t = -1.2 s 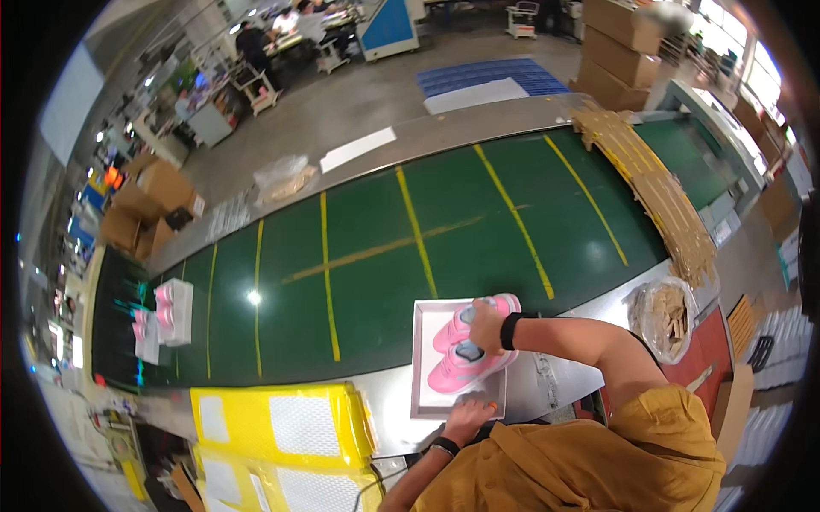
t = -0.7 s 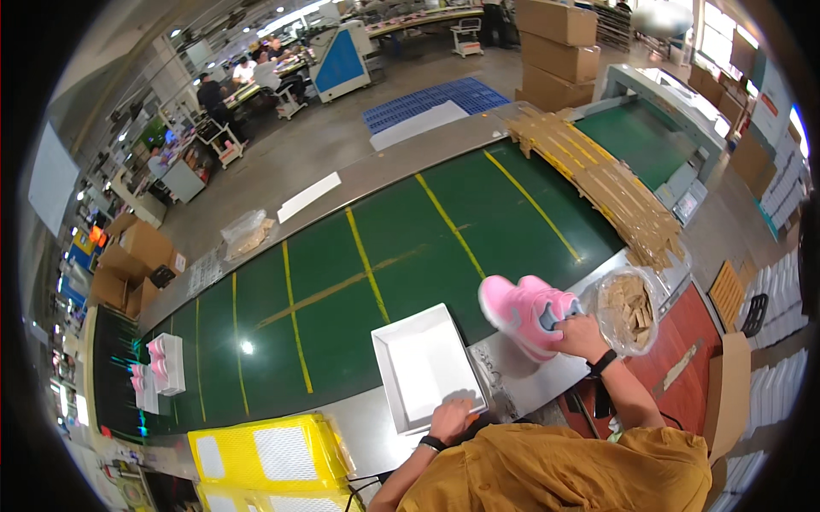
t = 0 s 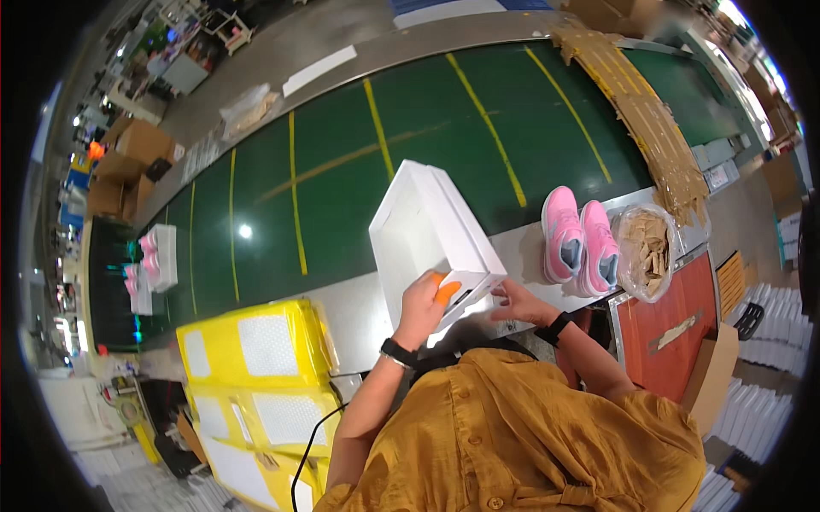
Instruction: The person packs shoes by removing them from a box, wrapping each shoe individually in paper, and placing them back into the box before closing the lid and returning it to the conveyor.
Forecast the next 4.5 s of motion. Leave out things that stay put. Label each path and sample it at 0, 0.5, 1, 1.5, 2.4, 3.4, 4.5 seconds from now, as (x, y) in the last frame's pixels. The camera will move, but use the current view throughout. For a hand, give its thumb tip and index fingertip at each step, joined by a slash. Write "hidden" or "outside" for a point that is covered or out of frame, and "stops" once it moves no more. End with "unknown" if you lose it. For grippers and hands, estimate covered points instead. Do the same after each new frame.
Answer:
pink sneaker: (597, 247) (597, 247) (597, 247) (597, 247) hidden (594, 245) (352, 331)
white shoe box base: (427, 246) (409, 258) (352, 309) stops
white shoe box lid with logo: (471, 238) (478, 255) (507, 261) (481, 261) stops
white wrapping paper sheet: (292, 420) (292, 420) (292, 420) (285, 423) (334, 376) (391, 303) (365, 316)
left hand: (454, 286)/(449, 285) (445, 301)/(441, 297) (422, 343)/(417, 336) (306, 404)/(296, 409) (299, 417)/(283, 419) (288, 377)/(281, 378) (312, 366)/(314, 352)
right hand: (493, 320)/(486, 276) (505, 307)/(501, 263) (560, 292)/(560, 265) (442, 290)/(426, 275) (436, 288)/(422, 263) (599, 253)/(610, 225) (376, 322)/(373, 301)

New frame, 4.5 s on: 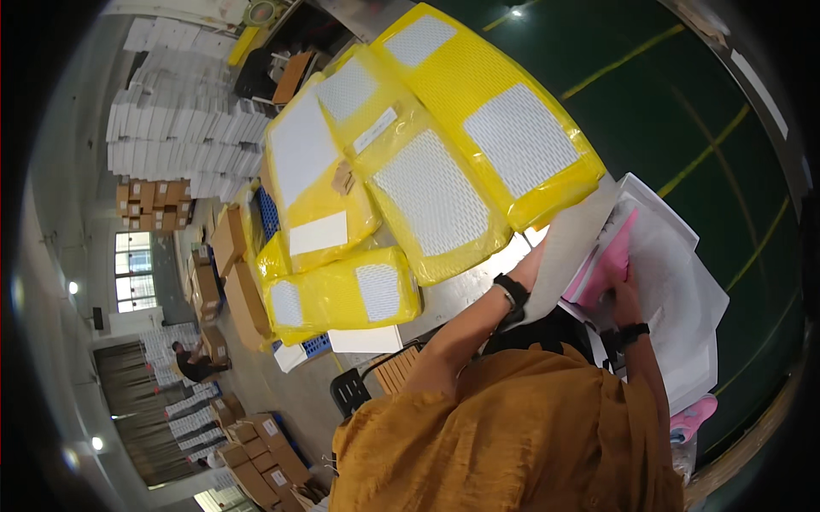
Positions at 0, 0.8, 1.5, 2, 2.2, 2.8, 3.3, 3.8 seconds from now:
pink sneaker: (692, 417) (687, 418) (687, 348) (653, 278) (646, 281) hidden hidden hidden
white shoe box base: (637, 250) (637, 250) (637, 250) (637, 250) (637, 250) (637, 250) (637, 250) (632, 281)
white shoe box lid with logo: (683, 372) (683, 372) (683, 372) (683, 372) (683, 372) (681, 373) (736, 358) (658, 289)
white wrapping paper sheet: (634, 282) (654, 295) (698, 315) (670, 295) (672, 303) (637, 273) (661, 269) hidden
left hand: (563, 240)/(563, 220) (622, 306)/(630, 297) (650, 329)/(666, 321) (650, 263)/(634, 255) (648, 268)/(641, 253) (611, 304)/(649, 266) (670, 299)/(673, 253) (602, 260)/(600, 242)
right hand: (610, 273)/(622, 254) (646, 431)/(660, 434) (668, 383)/(680, 369) (667, 360)/(670, 353) (642, 364)/(653, 351) (661, 321)/(677, 319) (712, 422)/(730, 388) (654, 307)/(666, 301)

